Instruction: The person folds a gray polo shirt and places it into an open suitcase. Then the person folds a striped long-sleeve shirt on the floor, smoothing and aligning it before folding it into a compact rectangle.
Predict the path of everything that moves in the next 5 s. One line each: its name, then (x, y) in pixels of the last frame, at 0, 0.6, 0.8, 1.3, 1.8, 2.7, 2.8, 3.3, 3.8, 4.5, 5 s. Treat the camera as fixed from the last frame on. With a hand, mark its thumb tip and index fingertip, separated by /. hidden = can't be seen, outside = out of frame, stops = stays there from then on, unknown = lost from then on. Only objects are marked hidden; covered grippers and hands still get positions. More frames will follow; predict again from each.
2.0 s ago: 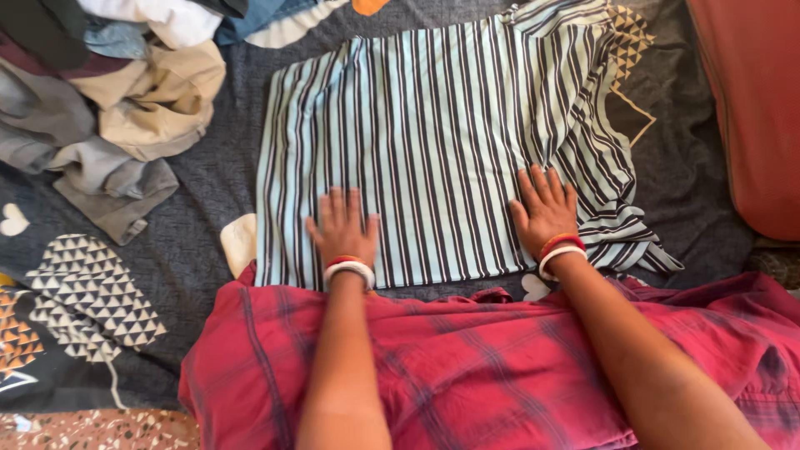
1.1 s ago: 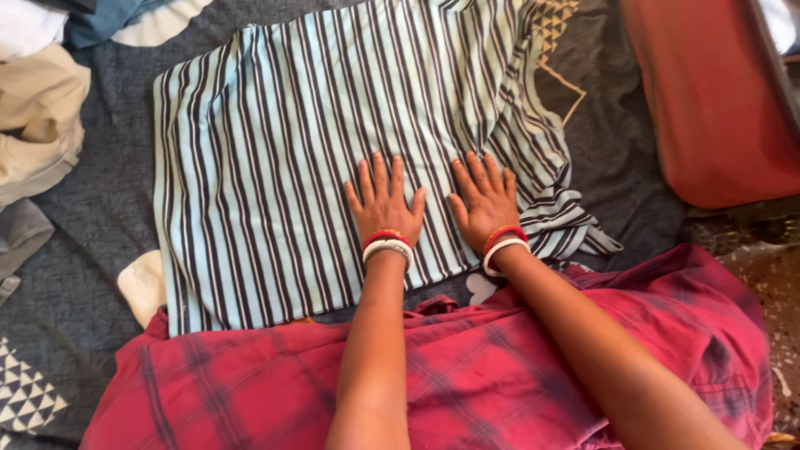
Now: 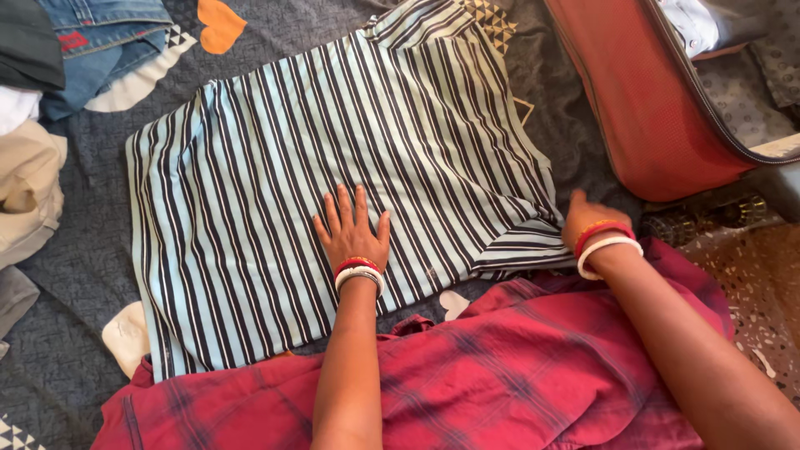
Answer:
light blue and black striped shirt: (340, 194) (336, 189) (336, 189) (336, 189) (327, 194) (332, 191) (332, 191) (332, 191) (331, 174) (331, 189) (341, 190)
left hand: (385, 209)/(357, 183) (385, 213)/(357, 185) (383, 209)/(356, 185) (407, 176)/(382, 144) (406, 174)/(382, 144) (398, 171)/(380, 139) (397, 170)/(379, 138) (391, 122)/(369, 86) (388, 114)/(366, 76) (388, 119)/(351, 78) (387, 120)/(351, 81)
right hand: (572, 219)/(582, 200) (479, 185)/(483, 150) (483, 183)/(488, 146) (480, 177)/(485, 144) (508, 141)/(531, 139) (410, 155)/(402, 125) (438, 129)/(433, 101) (444, 118)/(443, 87) outside (437, 105)/(434, 96) (429, 3)/outside

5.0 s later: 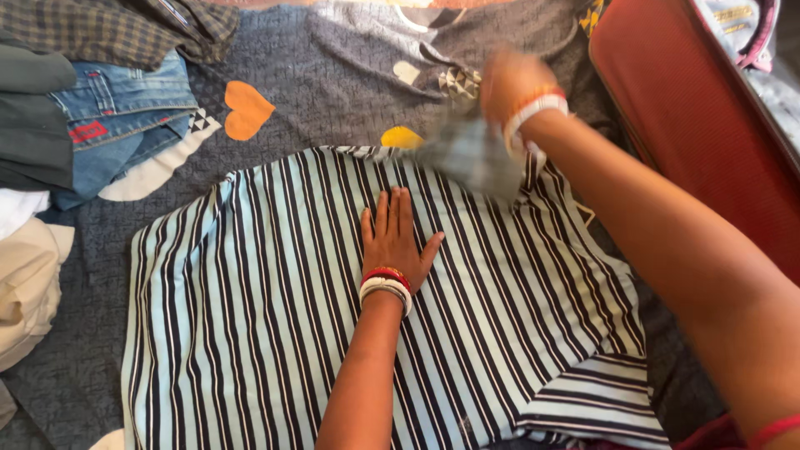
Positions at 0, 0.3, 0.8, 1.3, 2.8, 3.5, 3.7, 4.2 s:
light blue and black striped shirt: (381, 306) (378, 290) (376, 287) (373, 287) (404, 295) (404, 295) (404, 295) (411, 287)
left hand: (439, 234)/(401, 190) (438, 231)/(400, 186) (439, 232)/(403, 187) (438, 235)/(401, 188) (300, 325)/(273, 286) (273, 324)/(246, 288) (183, 282)/(149, 269) (163, 221)/(138, 207)
right hand: (492, 113)/(487, 98) (421, 177)/(421, 131) (527, 114)/(530, 106) (497, 118)/(507, 97) (427, 238)/(440, 201) (300, 283)/(308, 242) stops

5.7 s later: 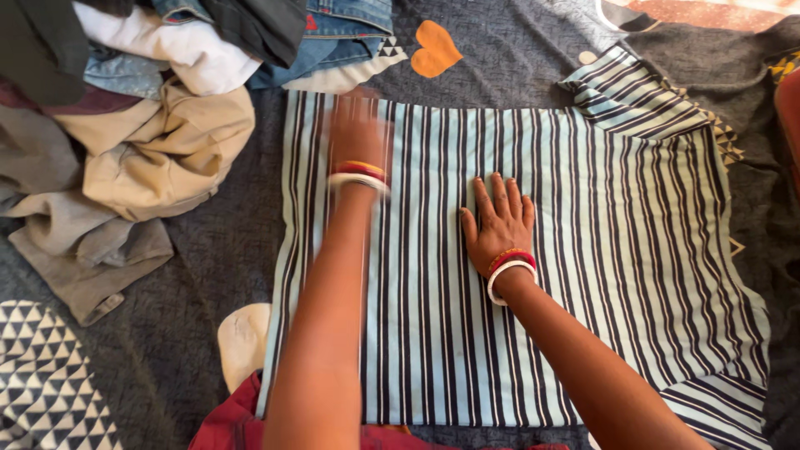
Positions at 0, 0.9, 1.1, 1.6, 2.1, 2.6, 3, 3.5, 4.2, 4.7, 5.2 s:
light blue and black striped shirt: (512, 260) (512, 260) (512, 260) (512, 260) (512, 260) (512, 260) (517, 268) (512, 278) (499, 280) (491, 271) (491, 271)
left hand: (378, 125)/(371, 105) (426, 202)/(410, 173) (431, 238)/(415, 204) (332, 260)/(310, 226) (364, 284)/(340, 253) (391, 344)/(370, 307) (292, 344)/(269, 323) (256, 382)/(238, 374) (230, 383)/(230, 377) (431, 360)/(400, 313) (365, 337)/(325, 311)
right hand: (467, 212)/(479, 179) (466, 212)/(475, 181) (472, 212)/(478, 179) (441, 251)/(453, 213) (418, 376)/(414, 333) (487, 374)/(493, 332) (482, 392)/(490, 346) (487, 415)/(496, 369) (486, 422)/(495, 376) (480, 415)/(491, 370) (468, 385)/(479, 340)

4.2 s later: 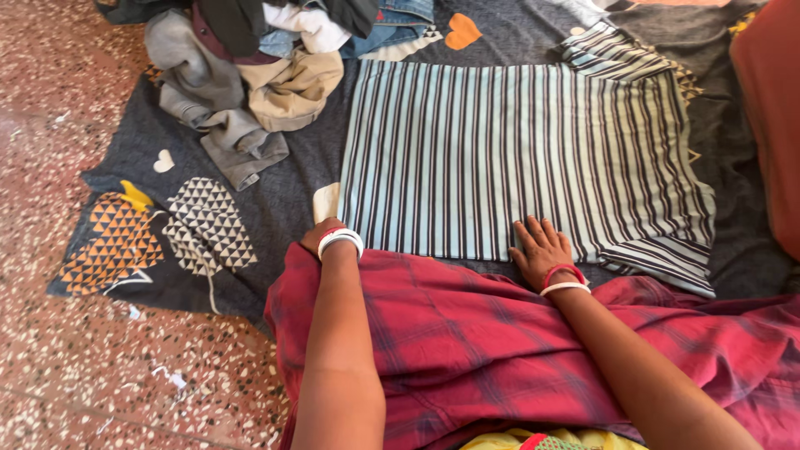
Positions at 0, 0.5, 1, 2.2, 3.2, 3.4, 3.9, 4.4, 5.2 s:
light blue and black striped shirt: (522, 165) (516, 156) (516, 156) (516, 156) (516, 156) (516, 148) (523, 148) (526, 138) (521, 139)
left hand: (336, 229)/(335, 230) (473, 208)/(450, 179) (426, 195)/(399, 180) (482, 200)/(467, 176) (505, 217)/(490, 187) (517, 226)/(502, 192) (515, 243)/(508, 203) (494, 220)/(500, 211) (490, 201)/(487, 197)
right hand: (513, 251)/(520, 221) (510, 251)/(517, 220) (500, 226)/(507, 197) (506, 205)/(515, 179) (632, 221)/(636, 213) (640, 234)/(643, 227) (615, 252)/(617, 241) (633, 217)/(633, 213) (618, 195)/(626, 187)

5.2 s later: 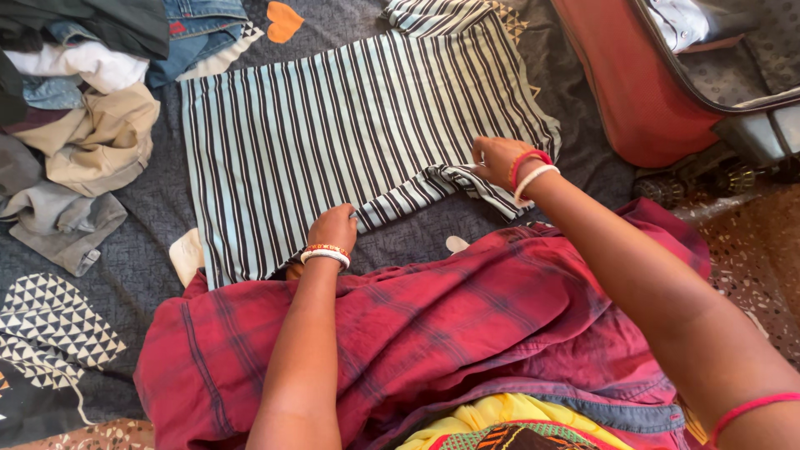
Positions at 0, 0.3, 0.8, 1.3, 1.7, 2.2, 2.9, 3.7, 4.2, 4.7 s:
light blue and black striped shirt: (369, 138) (363, 137) (365, 130) (373, 128) (367, 117) (356, 107) (363, 113) stops
left hand: (353, 217)/(351, 211) (353, 215)/(351, 210) (351, 209)/(349, 205) (350, 234)/(343, 222) (302, 186)/(305, 179) (314, 153)/(316, 152) (422, 174)/(401, 143) stops
right hand: (473, 172)/(480, 159) (499, 203)/(503, 187) (482, 160)/(489, 143) (502, 150)/(498, 138) (512, 79)/(511, 73) (490, 55)/(487, 57) (530, 105)/(547, 107) (512, 84)/(516, 76) (550, 112)/(555, 107) (483, 115)/(492, 91)

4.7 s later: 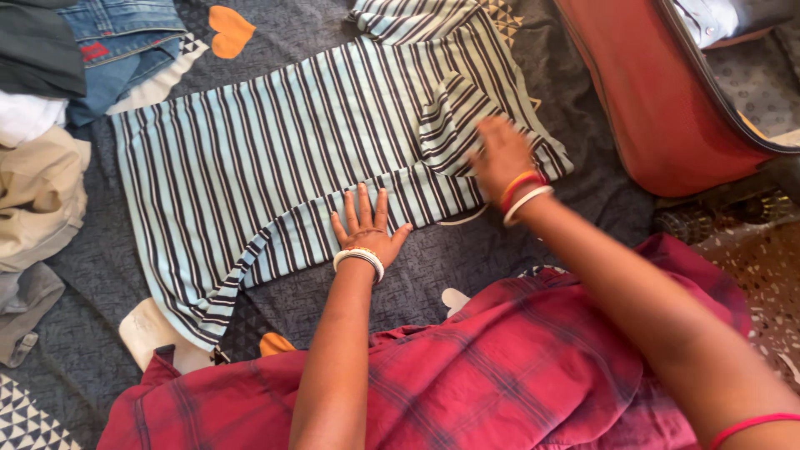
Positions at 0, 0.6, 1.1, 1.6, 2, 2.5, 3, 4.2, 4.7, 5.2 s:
light blue and black striped shirt: (335, 153) (335, 153) (331, 156) (332, 157) (332, 157) (332, 157) (332, 157) (331, 204) (299, 217) (303, 202)
left hand: (408, 227)/(381, 189) (413, 191)/(391, 168) (398, 136)/(393, 139) (479, 160)/(476, 128) (431, 133)/(410, 103) (434, 174)/(419, 141) (431, 174)/(414, 140) (162, 324)/(165, 315) (118, 286)/(111, 274) (163, 325)/(133, 310)
right hand: (475, 156)/(484, 127) (489, 151)/(506, 118) (487, 153)/(505, 119) (484, 152)/(503, 119) (484, 152)/(503, 120) (482, 155)/(499, 119) (442, 115)/(447, 79) (352, 311)/(352, 269) (278, 312)/(271, 269) (292, 328)/(274, 285)

